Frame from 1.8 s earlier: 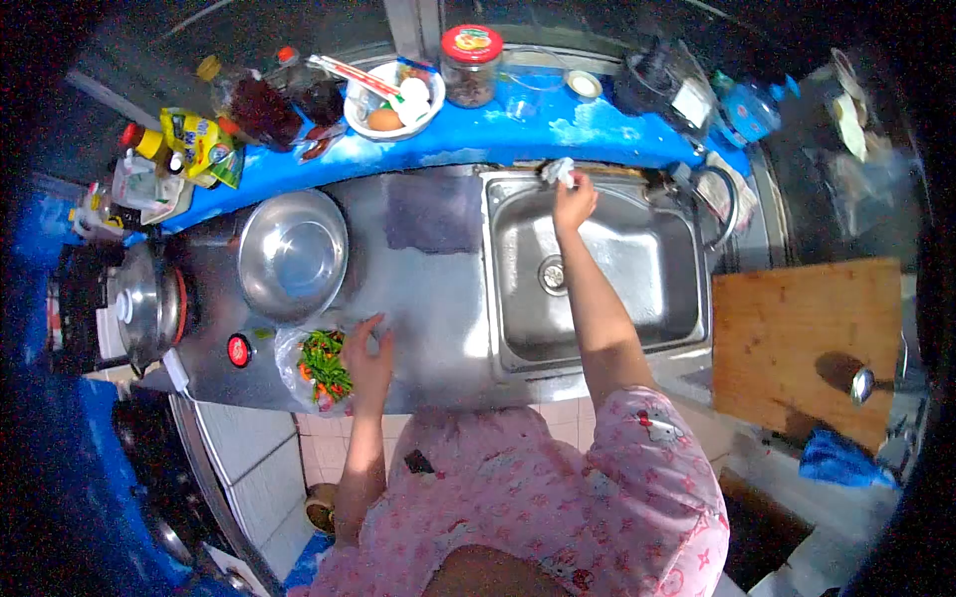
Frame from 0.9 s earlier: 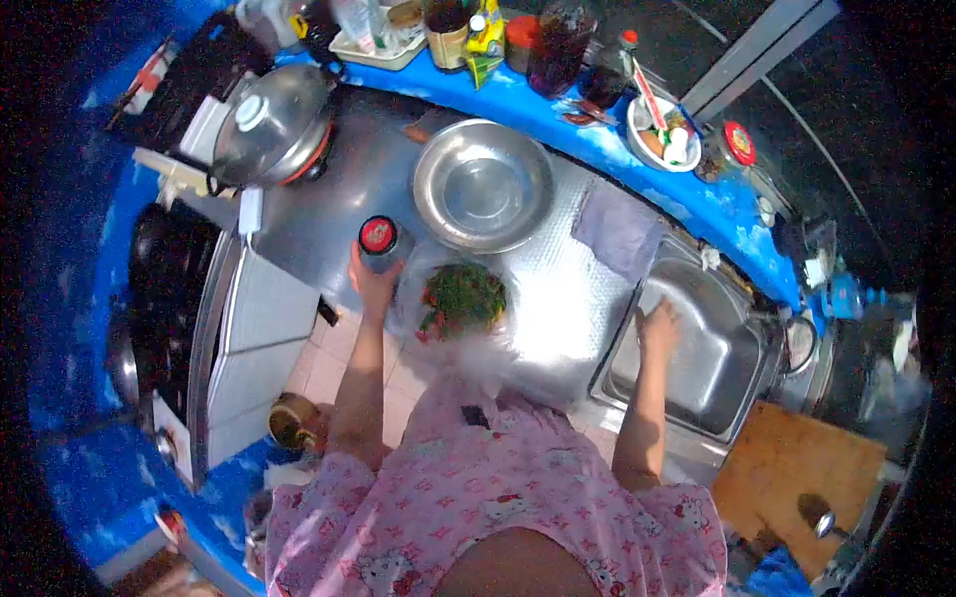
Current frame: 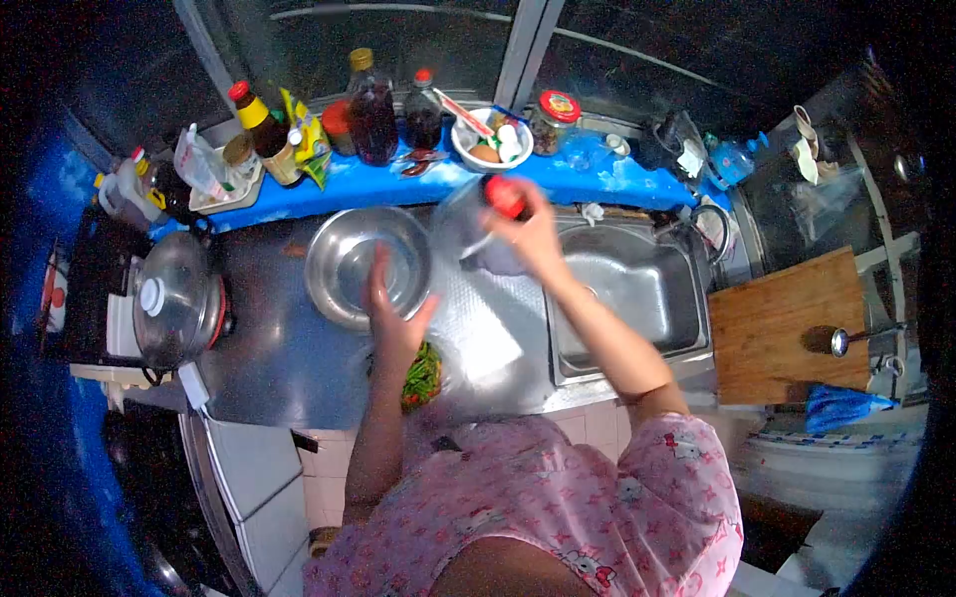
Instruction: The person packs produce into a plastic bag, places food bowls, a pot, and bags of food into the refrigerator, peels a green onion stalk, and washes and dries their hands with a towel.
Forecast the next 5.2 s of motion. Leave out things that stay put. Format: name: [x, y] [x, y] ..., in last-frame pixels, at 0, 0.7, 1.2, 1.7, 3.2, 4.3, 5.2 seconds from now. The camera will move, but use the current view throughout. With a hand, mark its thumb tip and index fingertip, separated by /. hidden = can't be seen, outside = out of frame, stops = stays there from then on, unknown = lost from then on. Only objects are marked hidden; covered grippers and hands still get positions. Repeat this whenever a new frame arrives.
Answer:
small jar with red and black lid: [503, 201] [581, 66] [573, 81] hidden hidden hidden hidden
plastic bag of chili peppers: [418, 373] [418, 373] [399, 377] [413, 416] [795, 491] outside [807, 538]
left hand: [436, 296]/[391, 258] [318, 396]/[323, 405] [346, 386]/[329, 380] [327, 364]/[318, 357] [722, 112]/[702, 97] [608, 98]/[627, 130] [416, 81]/[426, 133]
right hand: [478, 222]/[506, 183] [562, 66]/[598, 54] [456, 386]/[467, 379] [552, 329]/[544, 326] [737, 162]/[744, 135] [654, 191]/[672, 156] [846, 270]/[832, 313]

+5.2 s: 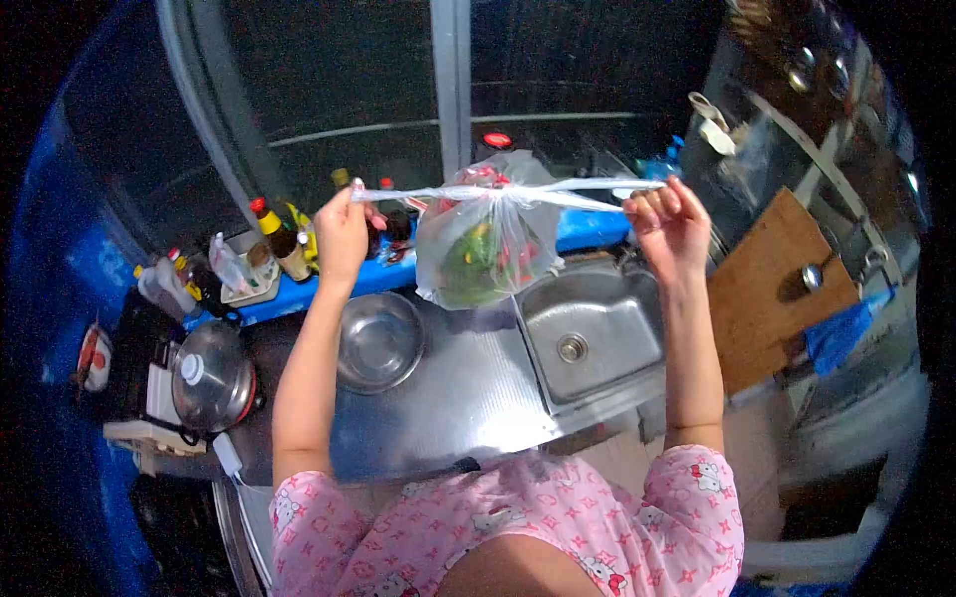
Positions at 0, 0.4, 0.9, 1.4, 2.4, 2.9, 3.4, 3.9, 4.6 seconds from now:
plastic bag of chili peppers: [485, 246] [641, 339] [829, 472] [853, 483] [878, 370] [847, 325] [862, 306] [860, 295] [885, 312]
refrigerator door: hidden hidden hidden hidden [893, 307] [879, 277] [883, 296] [878, 306] [878, 294]
left hand: [359, 186]/[371, 212] [536, 199]/[537, 225] [802, 437]/[807, 418] [856, 467]/[858, 467] [875, 376]/[874, 367] [845, 306]/[840, 304] [856, 291]/[854, 291] [854, 280]/[852, 281] [885, 310]/[885, 311]
right hand: [676, 176]/[680, 213] [782, 315]/[767, 322] [874, 420]/[887, 381] [857, 471]/[859, 464] [876, 354]/[874, 352] [854, 300]/[854, 297] [872, 331]/[873, 333] [888, 348]/[891, 355] [883, 323]/[891, 316]

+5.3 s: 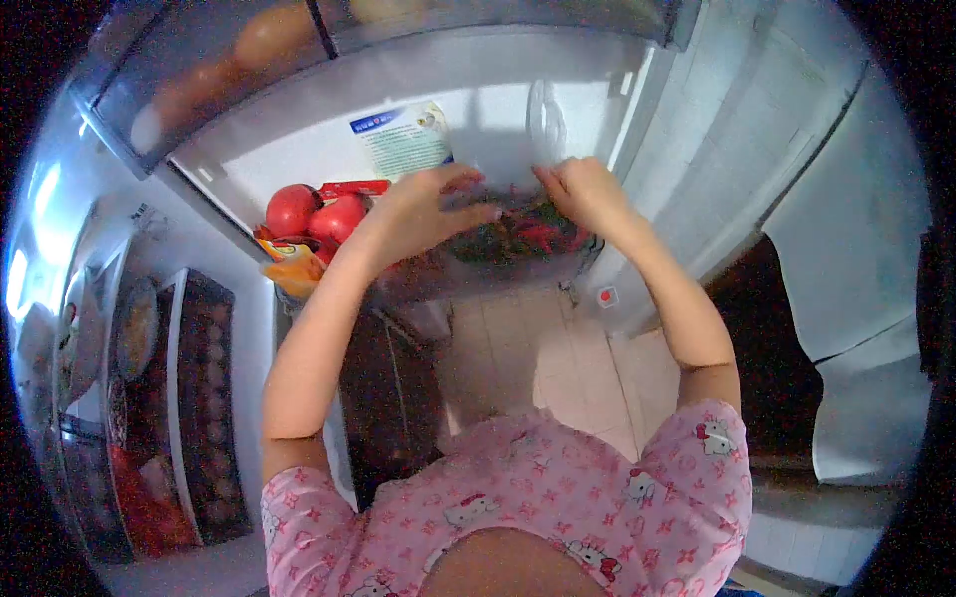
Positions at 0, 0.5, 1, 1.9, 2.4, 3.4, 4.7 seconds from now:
plastic bag of chili peppers: [518, 231] [528, 222] [525, 230] [487, 310] stops
plastic bag of pale vegetables: hidden hidden hidden hidden hidden [26, 338] [226, 292]
left hand: [491, 206]/[477, 185] [503, 204]/[499, 187] [494, 250]/[491, 252] [158, 562]/[144, 552] outside [187, 554]/[181, 543] [220, 407]/[163, 368]
right hand: [539, 175]/[556, 186] [569, 218]/[566, 195] [544, 194]/[537, 183] [243, 377]/[223, 336] unknown

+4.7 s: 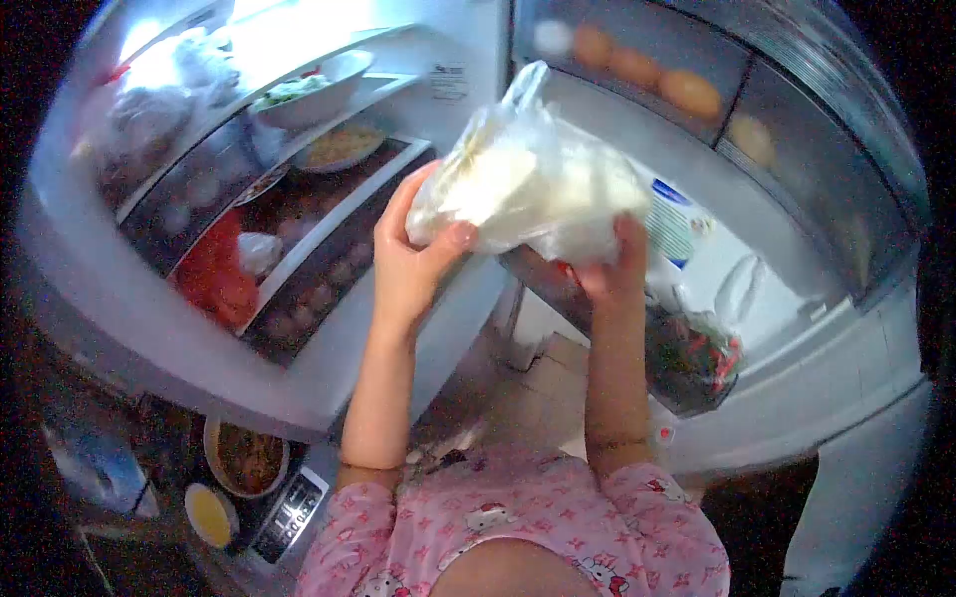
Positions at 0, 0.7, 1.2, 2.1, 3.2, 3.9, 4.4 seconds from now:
plastic bag of pale vegetables: [530, 182] [672, 284] [699, 291] [676, 300] stops
left hand: [478, 235]/[444, 168] [660, 362]/[681, 356] [650, 290]/[661, 262] [625, 302]/[629, 282] [366, 202]/[377, 199] [296, 60]/[271, 40] [223, 71]/[213, 62]
right hand: [618, 210]/[586, 178] [714, 309]/[680, 266] [713, 319]/[746, 308] [702, 331]/[730, 307] [536, 281]/[536, 290] [548, 282]/[549, 283] [564, 293]/[561, 282]

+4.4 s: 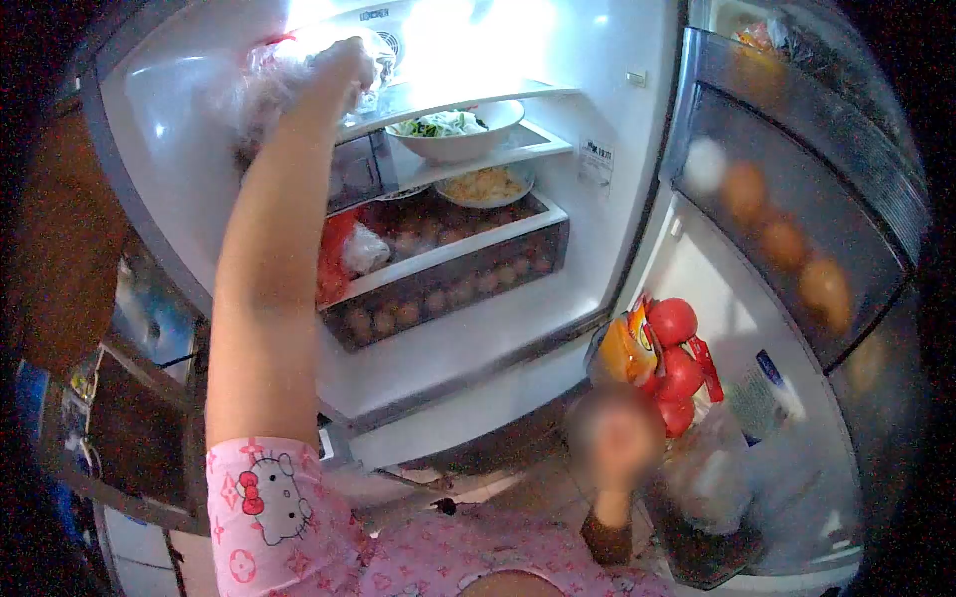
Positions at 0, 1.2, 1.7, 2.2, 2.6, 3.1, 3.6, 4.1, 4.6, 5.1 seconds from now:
crinkled clear bag of dark food: [291, 87] [277, 134] hidden hidden hidden hidden hidden hidden [114, 57] [114, 57]
steel pot with black handles: hidden hidden [247, 338] [247, 338] [247, 338] [251, 337] [181, 326] [136, 427] [168, 503] [273, 580]
glass pot lid with black knob: hidden hidden [242, 334] [242, 334] [242, 334] [248, 332] [176, 319] [125, 421] [150, 495] [256, 594]
left hand: [367, 76]/[360, 64] [411, 47]/[393, 35] [299, 454]/[291, 437] [214, 406]/[202, 396] [214, 364]/[210, 359] [212, 354]/[214, 362] [129, 328]/[139, 328] [87, 442]/[98, 432] [89, 517]/[79, 496] [129, 568]/[107, 532]
right hand: [611, 419]/[613, 406] [650, 413]/[642, 414] [620, 406]/[638, 369] [271, 453]/[256, 423] [253, 349]/[272, 334] [279, 295]/[282, 298] [215, 291]/[225, 276] [157, 402]/[162, 365] [288, 545]/[238, 435] outside/[485, 476]

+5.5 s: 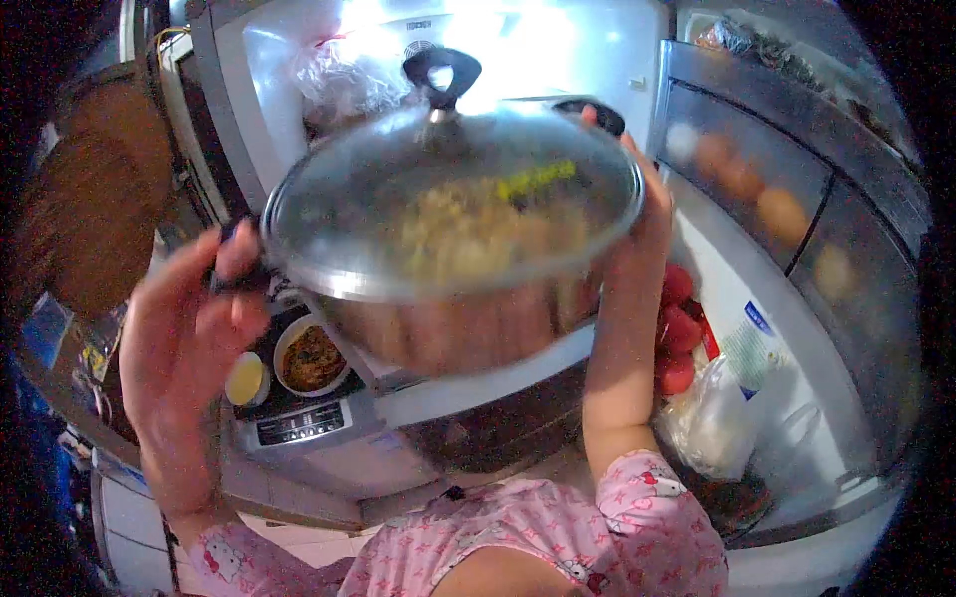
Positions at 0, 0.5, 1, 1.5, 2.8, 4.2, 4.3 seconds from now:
steel pot with black handles: [456, 269] [475, 139] [481, 297] [476, 315] [466, 340] stops
glass pot lid with black knob: [453, 194] [474, 82] [478, 280] [474, 304] [465, 329] stops
plate of yellow shredded food: [503, 175] [503, 175] [503, 175] [503, 175] [508, 185] [505, 97] [484, 97]
left hand: [201, 238]/[227, 251] [320, 87]/[319, 98] [376, 296]/[383, 304] [388, 322]/[397, 328] [411, 408]/[423, 386] [409, 399]/[425, 381] [408, 399]/[424, 379]
right hand: [630, 140]/[596, 121] [608, 83]/[580, 73] [572, 239]/[561, 236] [557, 268]/[548, 265] [538, 194]/[540, 200] [585, 78]/[575, 88] [561, 71]/[553, 82]

